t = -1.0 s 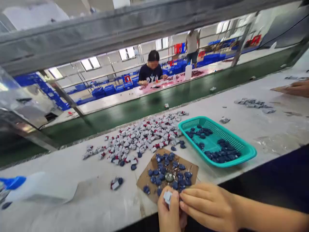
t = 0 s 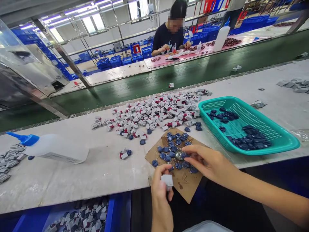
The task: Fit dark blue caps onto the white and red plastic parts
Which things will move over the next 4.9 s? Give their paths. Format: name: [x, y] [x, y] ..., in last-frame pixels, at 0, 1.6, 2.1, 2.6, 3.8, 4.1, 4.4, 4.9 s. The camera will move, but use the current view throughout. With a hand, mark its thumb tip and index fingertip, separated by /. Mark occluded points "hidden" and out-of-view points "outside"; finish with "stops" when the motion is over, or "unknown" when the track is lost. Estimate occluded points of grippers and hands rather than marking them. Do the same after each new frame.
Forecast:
white and red plastic part: [171, 85] [171, 85] [171, 85] [144, 85] [152, 168] [156, 169] [163, 171] [170, 174]
dark blue cap: hidden hidden hidden [221, 99] hidden hidden [181, 157] [179, 169]
right hand: [187, 160]/[181, 158] [195, 178]/[186, 169] unknown

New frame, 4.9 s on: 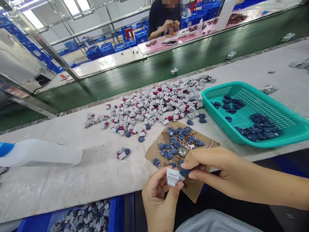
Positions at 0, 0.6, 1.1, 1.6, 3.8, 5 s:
white and red plastic part: [174, 177] [180, 172] [199, 176] hidden hidden hidden
white and red plastic part: [174, 71] [174, 71] [174, 71] [174, 71] [138, 56] [175, 165]
left hand: [185, 178]/[173, 169] [185, 176]/[177, 162] [184, 165]/[198, 171] [193, 169]/[207, 166] [131, 87]/[128, 93] [184, 167]/[175, 162]
right hand: [189, 173]/[188, 176] [191, 174]/[191, 177] [168, 133]/[162, 159] [187, 143]/[180, 172] unknown

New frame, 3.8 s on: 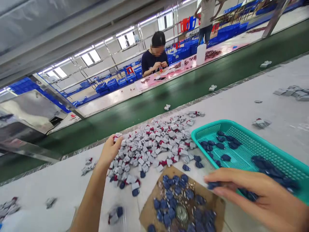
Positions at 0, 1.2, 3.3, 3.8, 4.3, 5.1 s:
white and red plastic part: [117, 136] outside hidden hidden hidden hidden
white and red plastic part: [167, 107] [167, 107] [167, 107] [123, 125] [129, 150] outside
left hand: [124, 136]/[122, 141] outside unknown

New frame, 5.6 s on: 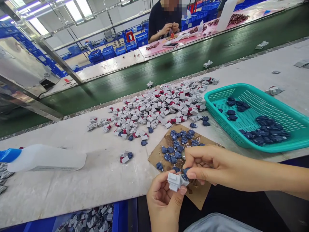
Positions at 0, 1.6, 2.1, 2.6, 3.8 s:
white and red plastic part: [150, 84] [150, 84] [150, 84] [130, 79] [174, 178]
right hand: [183, 174]/[193, 177] [230, 117]/[220, 114] unknown

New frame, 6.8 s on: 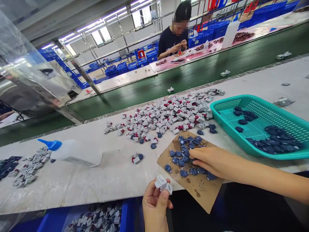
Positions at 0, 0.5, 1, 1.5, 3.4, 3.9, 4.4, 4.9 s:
white and red plastic part: [163, 184] [189, 184] [197, 184] [194, 162] hidden hidden hidden hidden
white and red plastic part: [170, 90] [170, 90] [170, 90] [170, 90] [170, 90] [126, 102] [143, 129] [172, 176]
dark blue cap: [210, 163] [201, 180] [204, 185] [202, 171] hidden hidden hidden hidden
left hand: [169, 185]/[161, 178] [203, 188]/[184, 179] [207, 190]/[194, 183] [199, 172]/[188, 165] unknown
right hand: [193, 158]/[200, 163] [200, 182]/[202, 187] [203, 187]/[212, 195] [200, 174]/[203, 174] [246, 120]/[241, 121] unknown

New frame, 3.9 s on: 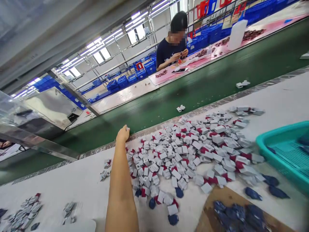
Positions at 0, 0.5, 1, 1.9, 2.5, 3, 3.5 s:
white and red plastic part: [127, 129] [159, 194] outside outside hidden hidden hidden
white and red plastic part: [181, 108] [181, 108] [181, 108] [181, 108] [181, 108] [181, 108] [132, 131]

